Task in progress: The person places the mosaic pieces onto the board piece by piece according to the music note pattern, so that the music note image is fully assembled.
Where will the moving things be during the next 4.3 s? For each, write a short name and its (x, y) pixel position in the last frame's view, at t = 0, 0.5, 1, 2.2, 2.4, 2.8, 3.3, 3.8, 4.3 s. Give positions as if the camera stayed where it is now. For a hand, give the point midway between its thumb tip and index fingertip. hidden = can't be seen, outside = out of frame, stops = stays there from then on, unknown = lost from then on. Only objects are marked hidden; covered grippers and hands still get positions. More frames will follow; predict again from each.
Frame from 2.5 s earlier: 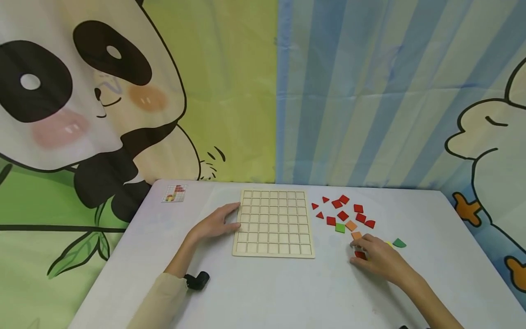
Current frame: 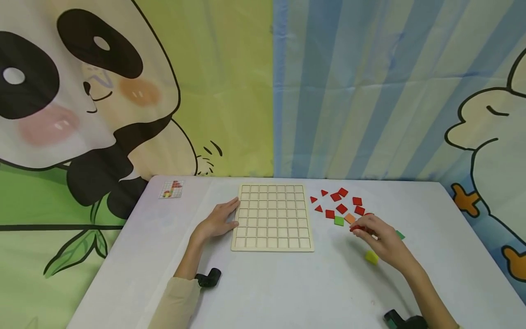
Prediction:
red quarter-circle tile: (356, 228) (353, 225) (326, 215) (272, 242) stops
right hand: (352, 235) (351, 226) (324, 217) (267, 244) (267, 245) (267, 243) (266, 244) (268, 247) (284, 257)

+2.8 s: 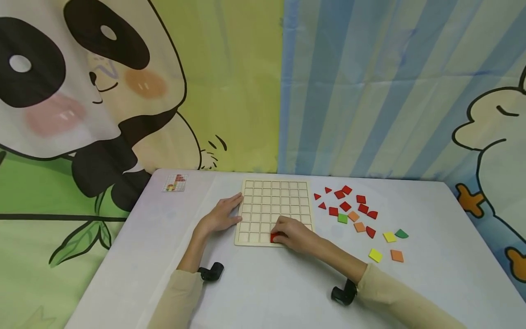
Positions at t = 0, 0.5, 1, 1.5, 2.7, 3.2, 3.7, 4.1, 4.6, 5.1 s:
orange square tile: (359, 227) (359, 227) (359, 227) (359, 227) (359, 226) (323, 227) (277, 227) stops
right hand: (270, 239) (270, 240) (271, 243) (287, 253) (357, 230) (320, 230) (273, 232) (271, 232) (271, 231) (278, 224)

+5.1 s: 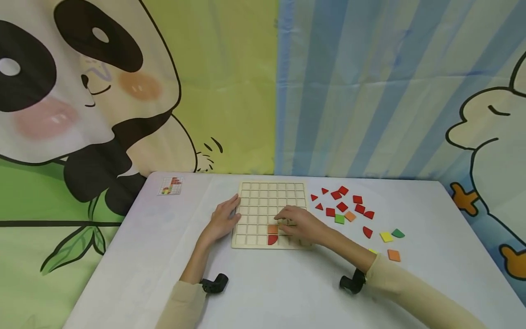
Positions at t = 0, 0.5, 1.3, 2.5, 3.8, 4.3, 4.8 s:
orange square tile: (350, 217) (350, 217) (350, 217) (351, 215) (277, 210) stops
right hand: (276, 226) (333, 216) (346, 223) (347, 218) (274, 213) (269, 214) (269, 213)

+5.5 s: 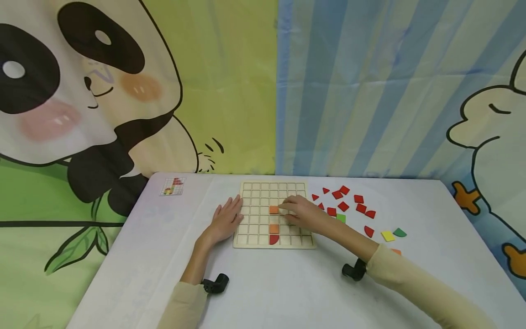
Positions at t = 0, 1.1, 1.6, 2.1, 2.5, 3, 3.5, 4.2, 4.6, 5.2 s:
green square tile: (342, 218) (342, 218) (340, 219) (341, 218) (325, 214) (277, 219) stops
right hand: (282, 215) (342, 227) (338, 224) (338, 222) (321, 219) (274, 223) (272, 225) (282, 225) (323, 219) (342, 197)

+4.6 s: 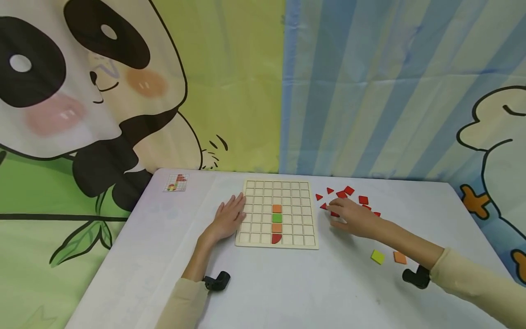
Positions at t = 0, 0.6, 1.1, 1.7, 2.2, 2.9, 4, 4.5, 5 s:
red square tile: (349, 190) (349, 191) (349, 190) (335, 183) (297, 189) (277, 199) stops
right hand: (327, 219) (346, 198) (346, 195) (332, 185) (295, 191) (276, 201) (275, 200) (273, 200) (310, 186)

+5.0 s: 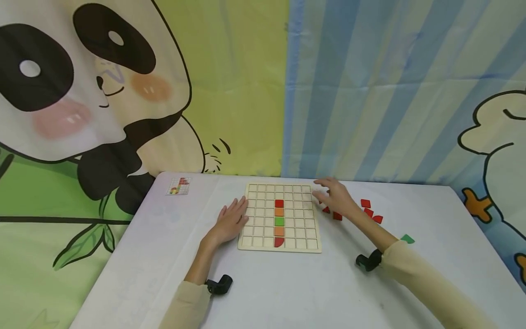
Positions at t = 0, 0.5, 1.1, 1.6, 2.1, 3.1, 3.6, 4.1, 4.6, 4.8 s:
red square tile: (342, 198) (342, 198) (342, 197) (324, 194) (292, 191) (279, 194) stops
right hand: (312, 189) (340, 197) (341, 200) (322, 196) (290, 193) (277, 195) (277, 195) (277, 194) (292, 199) (312, 214)

